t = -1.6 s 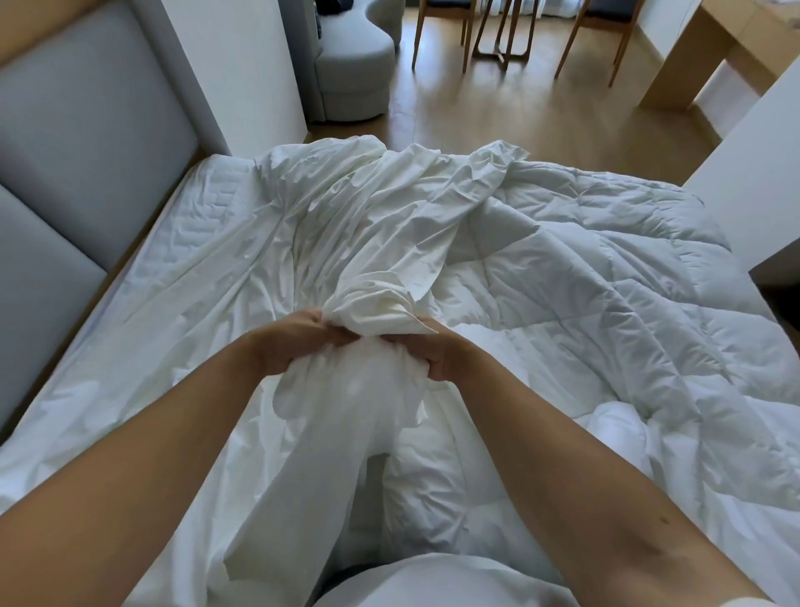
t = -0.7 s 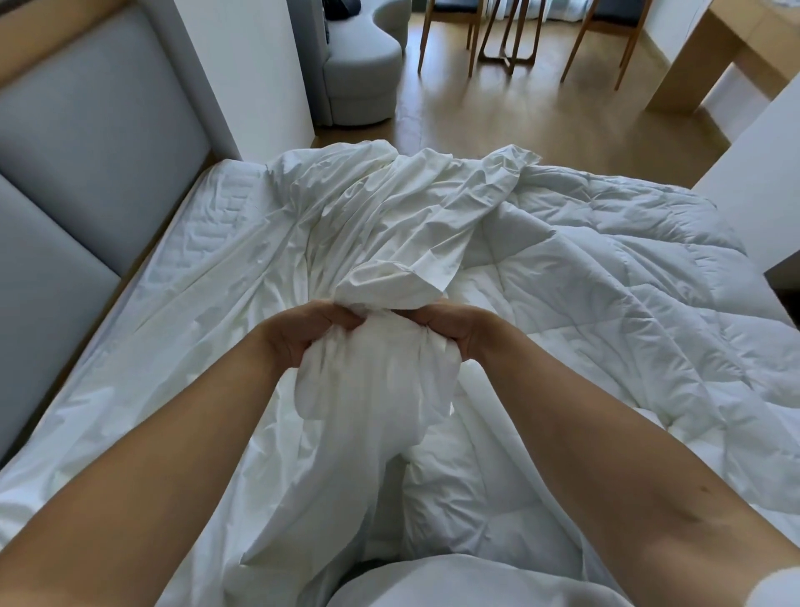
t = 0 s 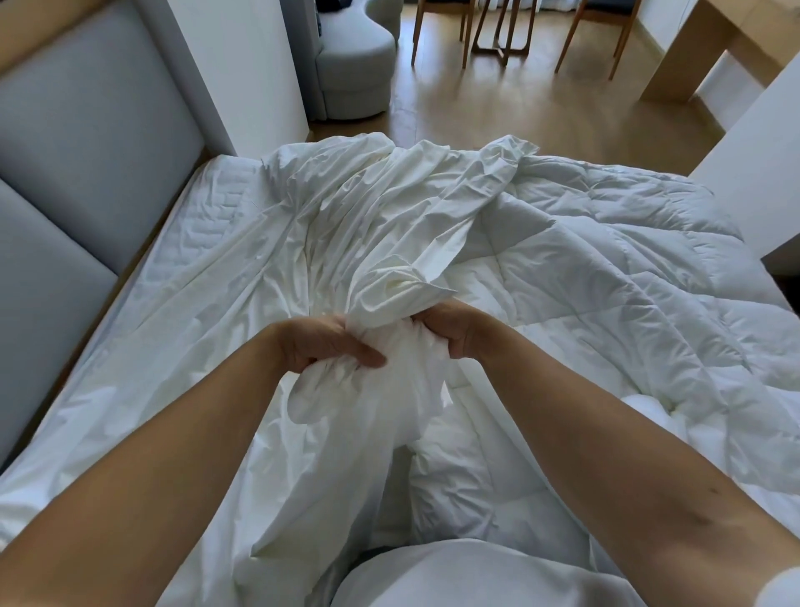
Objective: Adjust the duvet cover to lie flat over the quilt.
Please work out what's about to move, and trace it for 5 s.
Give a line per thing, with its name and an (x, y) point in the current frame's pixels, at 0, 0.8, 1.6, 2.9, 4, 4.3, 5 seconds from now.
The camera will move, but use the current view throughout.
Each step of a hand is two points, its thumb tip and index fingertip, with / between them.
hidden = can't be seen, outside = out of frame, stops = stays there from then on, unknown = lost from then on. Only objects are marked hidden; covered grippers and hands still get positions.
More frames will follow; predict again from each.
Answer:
white duvet cover: (338, 269) (328, 275) (317, 281) (326, 276) (316, 348) (320, 342) (286, 325)
white padded quilt: (612, 313) (612, 313) (612, 313) (612, 313) (612, 313) (563, 423) (576, 395)
left hand: (380, 367)/(394, 351) (372, 317)/(375, 313) (375, 354)/(381, 345) (372, 362)/(380, 354) (321, 523)/(318, 494) (316, 523)/(316, 518) (319, 503)/(346, 458)
right hand: (387, 315)/(379, 311) (376, 337)/(378, 334) (392, 337)/(385, 326) (385, 341)/(386, 337) (401, 576)/(465, 562) (471, 536)/(471, 538) (325, 456)/(336, 427)

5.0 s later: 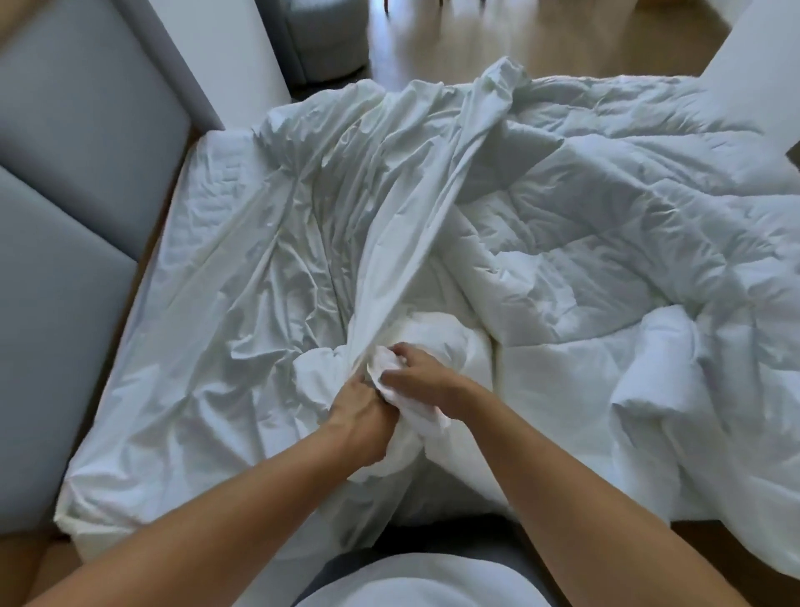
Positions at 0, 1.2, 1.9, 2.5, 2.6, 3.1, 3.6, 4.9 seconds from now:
white duvet cover: (319, 263) (316, 274) (301, 297) (306, 307) (305, 311) (302, 328) (307, 322) (293, 258)
white padded quilt: (612, 288) (495, 277) (496, 287) (523, 292) (527, 299) (504, 316) (481, 298) (461, 255)
left hand: (379, 421)/(396, 381) (373, 447)/(368, 432) (362, 452)/(363, 445) (403, 481)/(399, 455) (402, 490)/(399, 467) (380, 509)/(379, 492) (360, 491)/(337, 450) (340, 406)/(285, 351)
right hand: (378, 376)/(382, 354) (344, 399)/(328, 384) (358, 366)/(331, 357) (412, 444)/(400, 402) (398, 416)/(392, 417) (365, 394)/(361, 374) (392, 354)/(416, 348) (371, 282)/(367, 290)

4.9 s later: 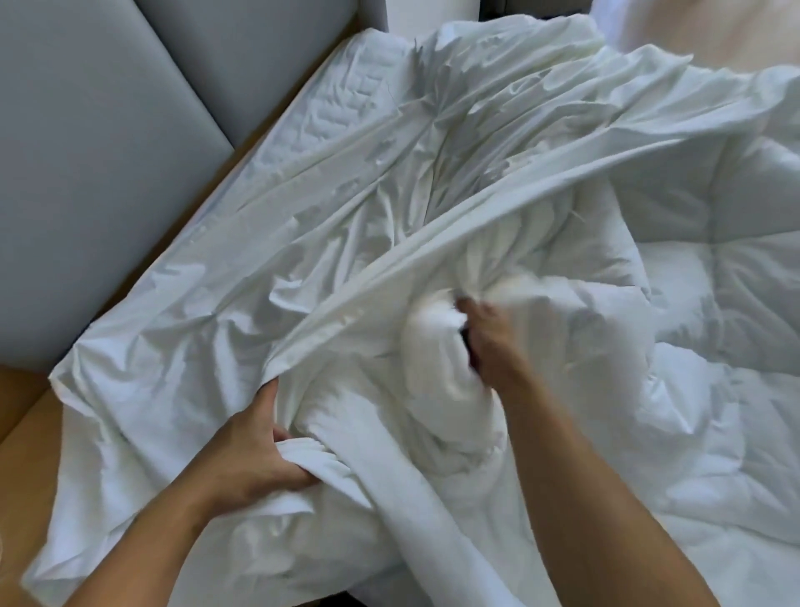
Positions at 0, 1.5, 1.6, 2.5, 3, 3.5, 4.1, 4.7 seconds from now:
white duvet cover: (362, 232) hidden hidden hidden (313, 307) (318, 406) (267, 478) (337, 461)
white padded quilt: (625, 350) hidden hidden (581, 305) (603, 387) (632, 472) (607, 438) (638, 467)

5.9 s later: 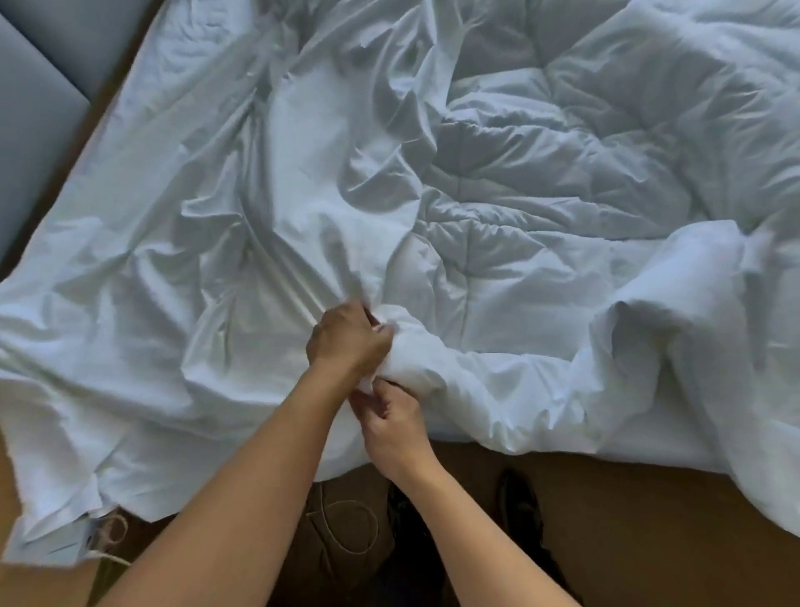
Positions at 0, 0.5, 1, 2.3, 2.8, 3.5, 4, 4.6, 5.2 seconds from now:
white duvet cover: (256, 238) (293, 242) (305, 247) (334, 256) (312, 294) (304, 290) (296, 292) (313, 282) (311, 312)
white padded quilt: (612, 238) (606, 262) (629, 238) (573, 214) (584, 286) (588, 286) (558, 225) (565, 219) (531, 251)
left hand: (396, 321)/(373, 330) (362, 390)/(366, 384) (399, 386)/(380, 399) (446, 379)/(456, 379) (426, 372)/(449, 391) (437, 378)/(425, 373) (423, 373)/(433, 366) (483, 389)/(474, 409) (474, 380)/(486, 386)
right hand: (348, 389)/(347, 410) (404, 368)/(376, 329) (393, 373)/(382, 333) (457, 368)/(434, 347) (396, 351)/(377, 340) (402, 303)/(421, 309) (424, 341)/(416, 309) (474, 323)/(450, 310) (424, 336)/(417, 336)

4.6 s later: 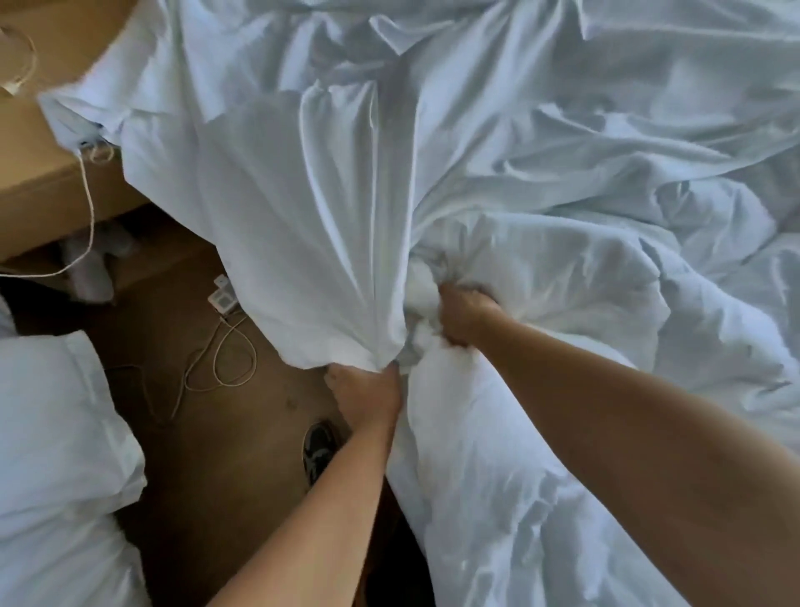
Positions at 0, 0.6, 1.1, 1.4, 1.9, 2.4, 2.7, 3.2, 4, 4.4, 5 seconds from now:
white duvet cover: (375, 138) (346, 154) (371, 189) (441, 199) (503, 125) (506, 70) (541, 121) (615, 156) (591, 275) (498, 308) (435, 289)
white padded quilt: (612, 325) (552, 315) (650, 439) (696, 445) outside outside outside outside outside outside (667, 544)
left hand: (390, 363)/(369, 369) (390, 345)/(391, 360) (408, 386)/(400, 409) (418, 484)/(398, 519) (432, 476)/(424, 494) (541, 239)/(509, 203) (595, 338)/(580, 341) (547, 358)/(554, 340) (608, 561)/(560, 500) (442, 410)/(446, 398) (401, 483)/(383, 464)
right hand: (448, 320)/(447, 294) (404, 283)/(401, 278) (440, 433)/(497, 389) (466, 426)/(461, 414) (526, 333)/(522, 334) (591, 159)/(569, 173) (728, 361)/(704, 378) (629, 368)/(609, 371) (606, 499)/(594, 503) (620, 509)/(576, 482) (444, 484)/(518, 465)

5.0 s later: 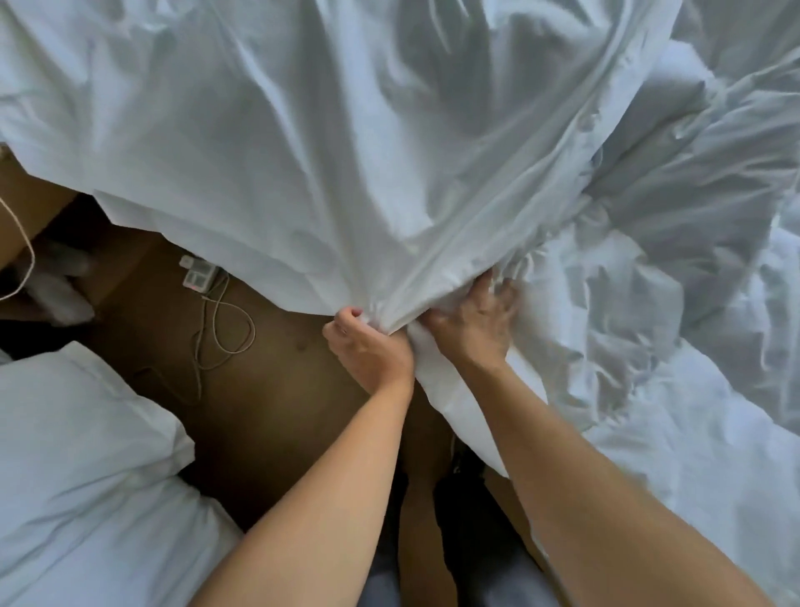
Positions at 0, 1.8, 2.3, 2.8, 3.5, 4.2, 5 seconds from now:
white duvet cover: (338, 125) hidden (343, 181) (351, 193) (314, 161) (300, 158) (226, 74)
white padded quilt: (650, 300) hidden (596, 260) (615, 261) (633, 302) (537, 296) (577, 245)

